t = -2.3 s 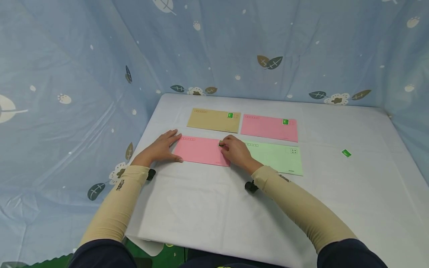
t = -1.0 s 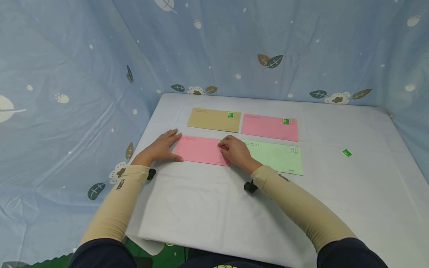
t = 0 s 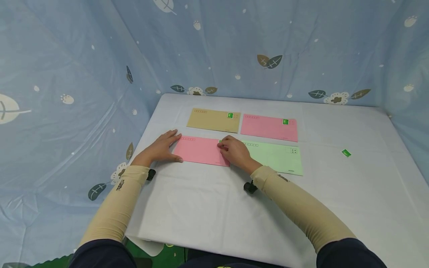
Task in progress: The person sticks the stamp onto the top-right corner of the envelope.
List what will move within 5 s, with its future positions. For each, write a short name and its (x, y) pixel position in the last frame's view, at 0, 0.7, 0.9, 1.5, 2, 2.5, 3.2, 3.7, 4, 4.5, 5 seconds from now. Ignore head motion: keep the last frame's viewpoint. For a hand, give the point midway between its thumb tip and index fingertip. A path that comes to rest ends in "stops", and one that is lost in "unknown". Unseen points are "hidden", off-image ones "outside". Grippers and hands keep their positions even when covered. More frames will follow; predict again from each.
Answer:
right hand: (218, 149) (218, 148) (219, 148) (222, 146) (225, 144) (228, 140) (236, 139) (242, 138) (245, 137) (252, 136) (259, 136)

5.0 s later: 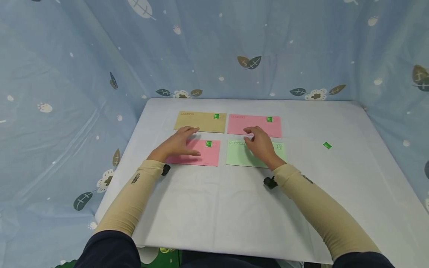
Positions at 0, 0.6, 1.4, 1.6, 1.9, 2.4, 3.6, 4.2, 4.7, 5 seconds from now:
left hand: (197, 142) (205, 144) (214, 145) (216, 145) (218, 146) (222, 146) (228, 148) (229, 148) stops
right hand: (243, 134) (252, 132) (261, 133) (263, 134) (267, 135) (272, 136) (287, 139) (298, 142) (304, 143) (309, 144)

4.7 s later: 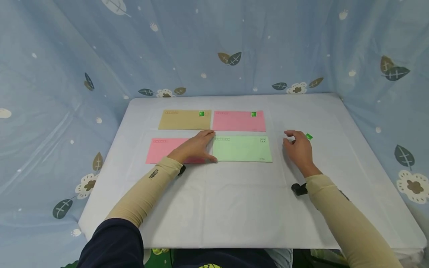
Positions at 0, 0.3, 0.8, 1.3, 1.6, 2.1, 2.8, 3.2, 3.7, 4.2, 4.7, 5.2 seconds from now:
right hand: (286, 137) (290, 137) (305, 136) (313, 136) (312, 136) (311, 135) (311, 136) (311, 136) (312, 136) (313, 135) (310, 133) (309, 132)

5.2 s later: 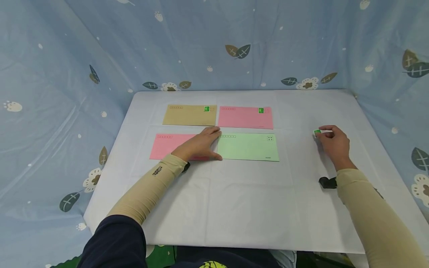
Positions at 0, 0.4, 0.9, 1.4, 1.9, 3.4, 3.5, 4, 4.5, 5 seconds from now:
green postage stamp: (317, 132) (313, 132) (310, 132) (306, 131) (299, 131) (284, 133) (283, 133) (277, 135) (274, 135) (272, 136)
right hand: (320, 131) (316, 131) (313, 130) (309, 129) (301, 130) (285, 132) (285, 132) (279, 135) (276, 135) (273, 135)

